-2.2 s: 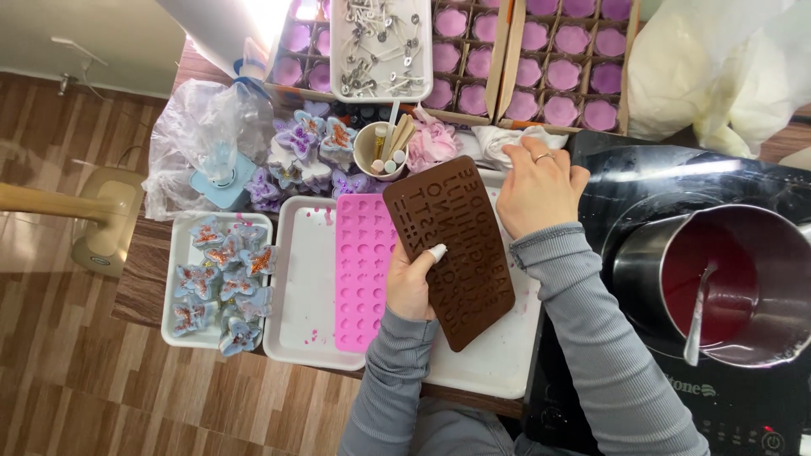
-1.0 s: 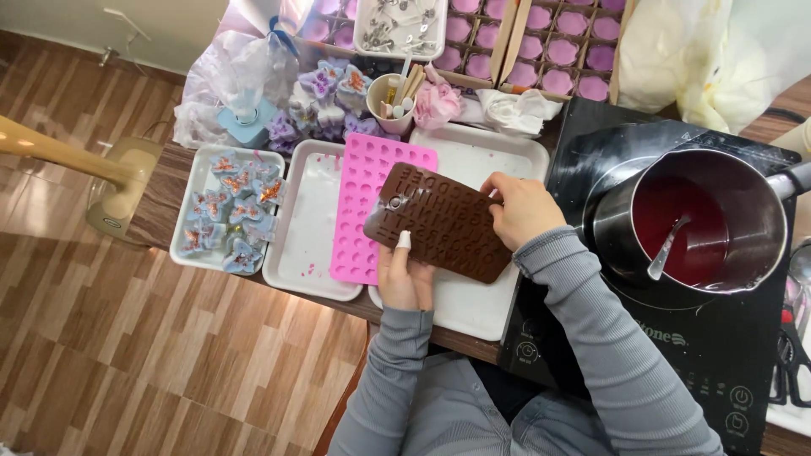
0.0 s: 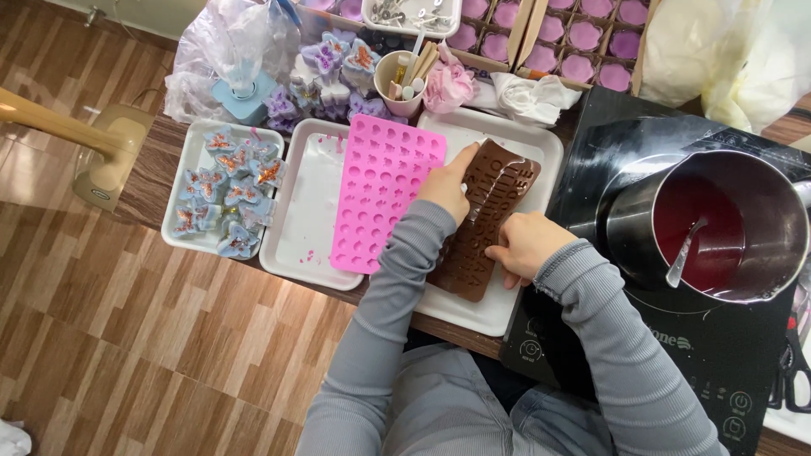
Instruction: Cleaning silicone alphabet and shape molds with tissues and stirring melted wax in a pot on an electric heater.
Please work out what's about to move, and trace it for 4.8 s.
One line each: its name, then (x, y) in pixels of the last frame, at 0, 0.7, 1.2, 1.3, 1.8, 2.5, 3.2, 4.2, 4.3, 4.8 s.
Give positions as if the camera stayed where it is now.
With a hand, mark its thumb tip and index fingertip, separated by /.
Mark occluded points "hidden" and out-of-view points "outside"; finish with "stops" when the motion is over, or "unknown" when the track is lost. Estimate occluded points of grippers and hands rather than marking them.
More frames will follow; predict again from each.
brown silicone alphabet mold: (482, 220) (460, 210) (445, 221) (445, 220) (446, 218) (451, 219) (455, 215) (460, 220) stops
pink silicone shape mold: (384, 195) (384, 195) (384, 195) (384, 195) (384, 195) (387, 189) (434, 145) (484, 120) stops
left hand: (459, 187)/(474, 138) (425, 223)/(411, 206) (429, 259)/(417, 280) (425, 255)/(408, 279) (432, 230)/(419, 223) (355, 202)/(329, 170) (392, 185)/(396, 164) (500, 83)/(506, 75) (498, 82)/(508, 70) (461, 152)/(470, 136)
right hand: (489, 251)/(509, 261) (505, 184)/(507, 178) (479, 186)/(475, 181) (478, 189)/(474, 181) (477, 198)/(469, 176) (477, 215)/(466, 186) (478, 216)/(471, 192) (475, 226)/(472, 199) stops

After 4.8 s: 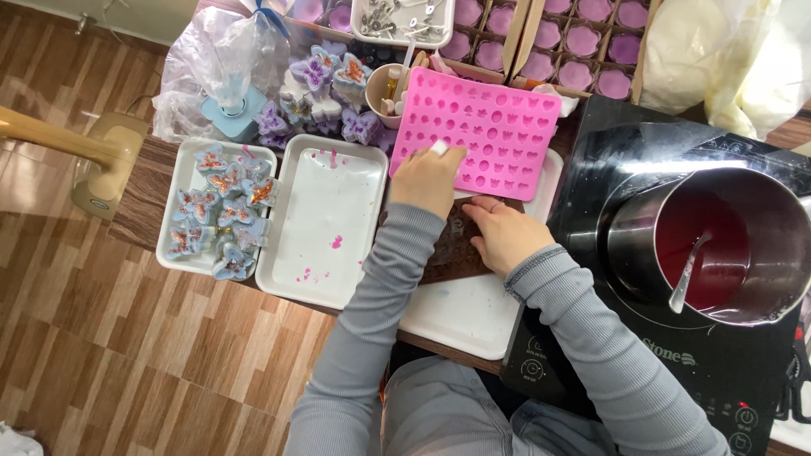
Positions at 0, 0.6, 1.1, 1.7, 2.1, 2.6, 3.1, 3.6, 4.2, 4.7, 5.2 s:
brown silicone alphabet mold: (454, 241) (458, 240) (457, 239) (453, 254) (457, 257) (461, 256) (460, 263) (466, 253) stops
left hand: (454, 169)/(463, 153) (423, 215)/(443, 204) (423, 208)/(437, 198) (408, 222)/(423, 212) (411, 250)/(412, 234) (422, 256)/(415, 240) (443, 240)/(439, 220) (459, 244)/(457, 233) (481, 262)/(483, 246) (581, 281)/(585, 260) (656, 274)/(661, 249)
right hand: (475, 242)/(470, 210) (492, 229)/(481, 193) (491, 223)/(480, 191) (480, 206)/(481, 196) (474, 203)/(472, 178) (483, 192)/(478, 178) (468, 211)/(462, 202) (471, 227)/(469, 221) (498, 255)/(493, 237) (622, 325)/(635, 296) (652, 313)/(662, 294)

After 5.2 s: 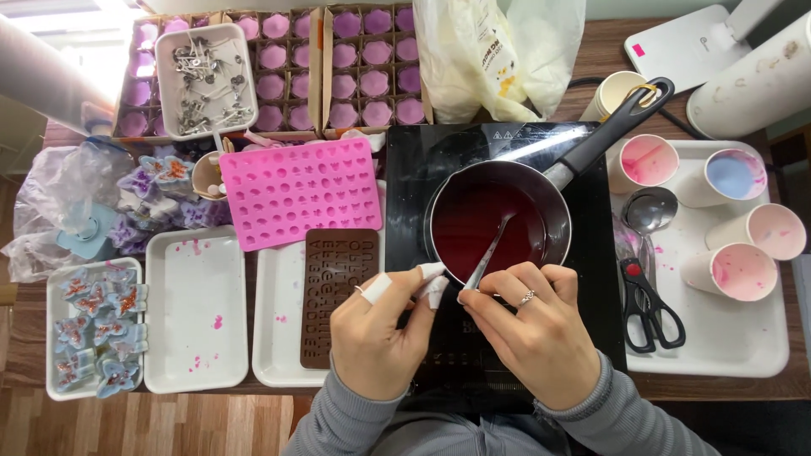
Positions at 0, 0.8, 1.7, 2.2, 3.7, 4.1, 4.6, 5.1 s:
brown silicone alphabet mold: (337, 296) (337, 296) (337, 296) (337, 296) (334, 303) (351, 298) (358, 297) (327, 291)
long metal spoon: (488, 255) (576, 227) (571, 234) (471, 249) (491, 261) stops
left hand: (438, 284)/(430, 262) (446, 281)/(443, 263) (353, 265)/(339, 243) (385, 271)/(377, 251) (322, 321)/(298, 292) (340, 321)/(301, 280) (340, 319)/(298, 276) (296, 305)/(271, 278)
right hand: (468, 314)/(466, 296) (606, 216)/(614, 209) (634, 228)/(628, 223) (472, 299)/(469, 285) (327, 301)/(314, 275) (345, 287)/(332, 235) (351, 285)/(328, 224) (334, 265)/(327, 250)

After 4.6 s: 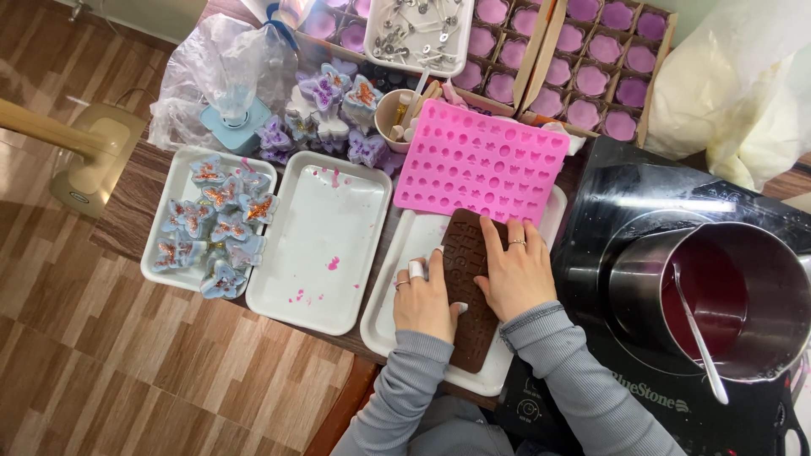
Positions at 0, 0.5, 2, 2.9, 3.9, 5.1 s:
brown silicone alphabet mold: (470, 290) (467, 281) (616, 374) (629, 375) (647, 378) (662, 387)
steel saucepan with black handle: (727, 300) (727, 300) (727, 300) (719, 276) (677, 240) (741, 269)
left hand: (456, 308)/(433, 251) (437, 284)/(425, 248) (570, 329)/(557, 303) (571, 339)/(562, 300) (594, 344)/(566, 299) (651, 419)/(652, 400)
right hand: (481, 280)/(486, 213) (524, 268)/(524, 251) (692, 425)/(696, 402) outside outside (755, 382)/(789, 359)

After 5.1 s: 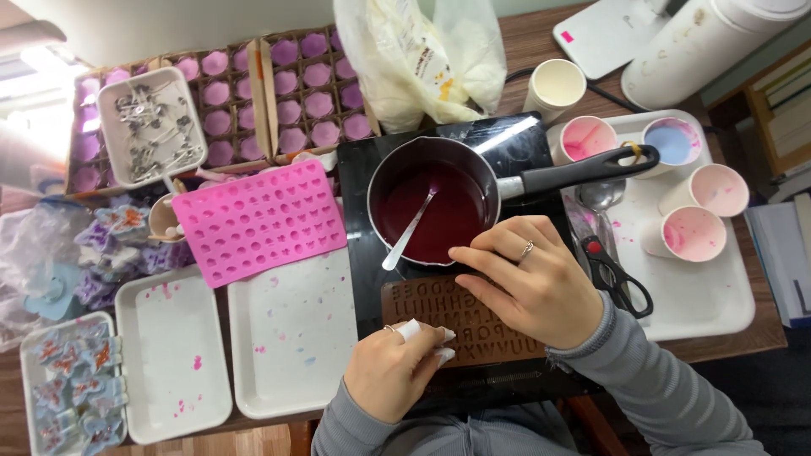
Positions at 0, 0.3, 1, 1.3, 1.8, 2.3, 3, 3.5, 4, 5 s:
long metal spoon: (409, 229) (409, 229) (499, 187) (490, 211) (487, 214) (488, 216) (537, 298) (527, 303) (527, 304) (526, 315)
left hand: (448, 351)/(442, 335) (426, 348)/(418, 315) (454, 365)/(450, 313) (453, 352)/(448, 327) (436, 344)/(430, 324) (438, 342)/(431, 325) (366, 321)/(362, 321) stops
right hand: (460, 283)/(455, 254) (401, 290)/(390, 255) (528, 172)/(529, 180) (545, 195)/(544, 195) (565, 206)/(561, 208) (574, 207)/(568, 212) (629, 275)/(619, 283) (605, 289)/(599, 294) (604, 291)/(600, 297) (608, 303)/(609, 311)

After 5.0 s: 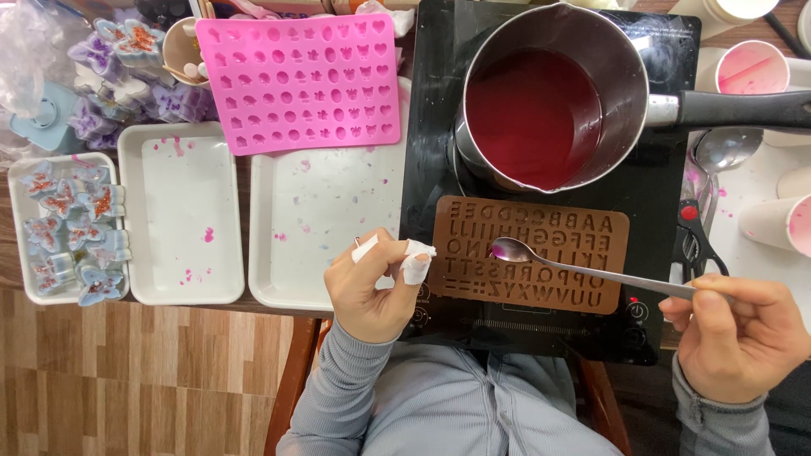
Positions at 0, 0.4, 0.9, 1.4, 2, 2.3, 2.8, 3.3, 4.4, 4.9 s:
long metal spoon: (596, 274) (596, 283) (618, 261) (644, 164) (606, 171) (586, 168) (556, 166) (559, 162) (576, 237) (562, 259)
left hand: (426, 249)/(420, 250) (426, 250)/(417, 250) (426, 250)/(417, 249) (434, 249)/(426, 250) (473, 254)/(463, 252) (476, 255)/(468, 255) (472, 248)/(466, 249) (460, 244)/(454, 245) (442, 239)/(438, 230) (436, 233)/(437, 186)
right hand: (713, 286)/(709, 295) (713, 309)/(718, 294) (745, 270)/(736, 281) (790, 210)/(781, 207) (720, 190)/(713, 207) (684, 187)/(678, 195) (633, 202)/(632, 207) (645, 200)/(647, 207) (706, 274)/(703, 283) (678, 281)/(676, 288)

